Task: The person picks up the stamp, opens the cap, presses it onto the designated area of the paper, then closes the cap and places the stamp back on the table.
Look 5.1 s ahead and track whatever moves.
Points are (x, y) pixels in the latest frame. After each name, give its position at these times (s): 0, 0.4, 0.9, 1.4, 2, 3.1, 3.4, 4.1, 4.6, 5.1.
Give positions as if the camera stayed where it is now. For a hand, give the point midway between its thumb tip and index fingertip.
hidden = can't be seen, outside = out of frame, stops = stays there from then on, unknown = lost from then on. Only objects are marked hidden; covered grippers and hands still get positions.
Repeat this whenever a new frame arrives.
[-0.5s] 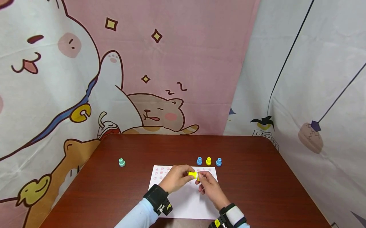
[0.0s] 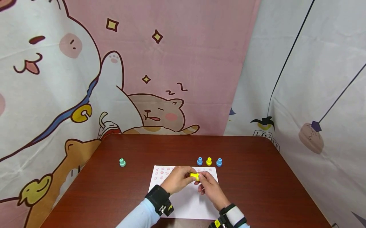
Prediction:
yellow stamp: (195, 176) (196, 177) (195, 174) (187, 173) (173, 172) (129, 170) (122, 171) (121, 173) stops
left hand: (199, 178) (200, 179) (198, 176) (190, 175) (175, 174) (129, 172) (121, 171) (119, 172) (121, 169) (134, 164)
right hand: (200, 176) (200, 176) (200, 175) (198, 183) (204, 195) (206, 197) stops

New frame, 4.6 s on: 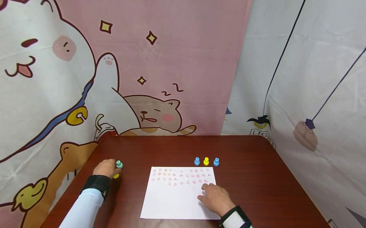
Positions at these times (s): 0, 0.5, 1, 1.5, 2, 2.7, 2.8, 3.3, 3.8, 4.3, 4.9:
left hand: (118, 171) (131, 166) (149, 167) (165, 168) (180, 167) (197, 163) (199, 161) (202, 162) (199, 163) (196, 162) (192, 162)

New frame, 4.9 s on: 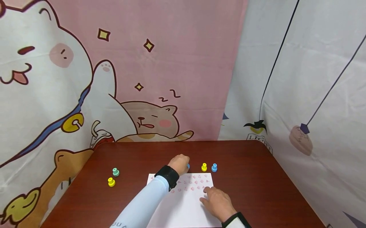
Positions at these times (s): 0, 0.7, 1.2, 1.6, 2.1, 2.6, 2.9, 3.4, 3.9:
blue stamp: (188, 167) (183, 171) (181, 175) (182, 176) (187, 180) (193, 185) stops
left hand: (190, 167) (184, 173) (183, 177) (184, 178) (189, 182) (196, 187) stops
right hand: (205, 199) (205, 198) (204, 194) (203, 191) (199, 185) stops

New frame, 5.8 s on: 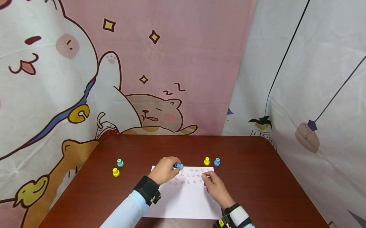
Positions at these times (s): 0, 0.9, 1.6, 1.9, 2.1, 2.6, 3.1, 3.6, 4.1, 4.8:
blue stamp: (179, 166) (166, 176) (165, 180) (166, 180) (167, 181) hidden hidden hidden (168, 181) (174, 171)
left hand: (182, 168) (167, 178) (165, 182) (166, 182) (167, 180) (167, 180) (168, 181) (167, 181) (167, 180) (178, 173)

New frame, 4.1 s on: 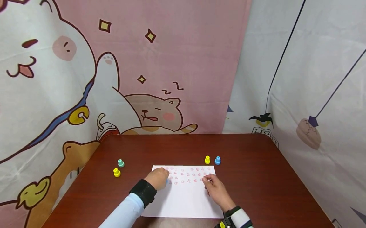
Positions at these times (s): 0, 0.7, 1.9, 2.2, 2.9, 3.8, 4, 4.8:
blue stamp: (168, 181) (173, 170) (192, 174) (193, 175) (195, 176) (186, 175) (182, 174) (159, 176)
left hand: (167, 180) (178, 172) (196, 176) (198, 177) (199, 178) (190, 176) (185, 175) (163, 178)
right hand: (205, 180) (205, 177) (200, 176) (200, 176) (200, 176) (203, 178) (204, 181) (210, 189)

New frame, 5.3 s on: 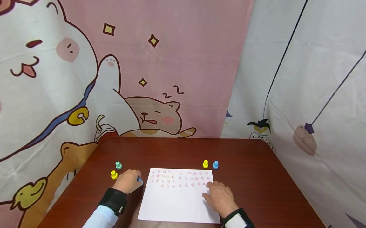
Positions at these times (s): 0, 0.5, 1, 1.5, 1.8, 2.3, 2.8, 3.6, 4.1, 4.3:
blue stamp: (140, 181) (123, 182) (112, 185) (111, 187) stops
left hand: (142, 183) (124, 183) (112, 185) (112, 188) (112, 184) (123, 181) (144, 178) (178, 173) (194, 170) (198, 168)

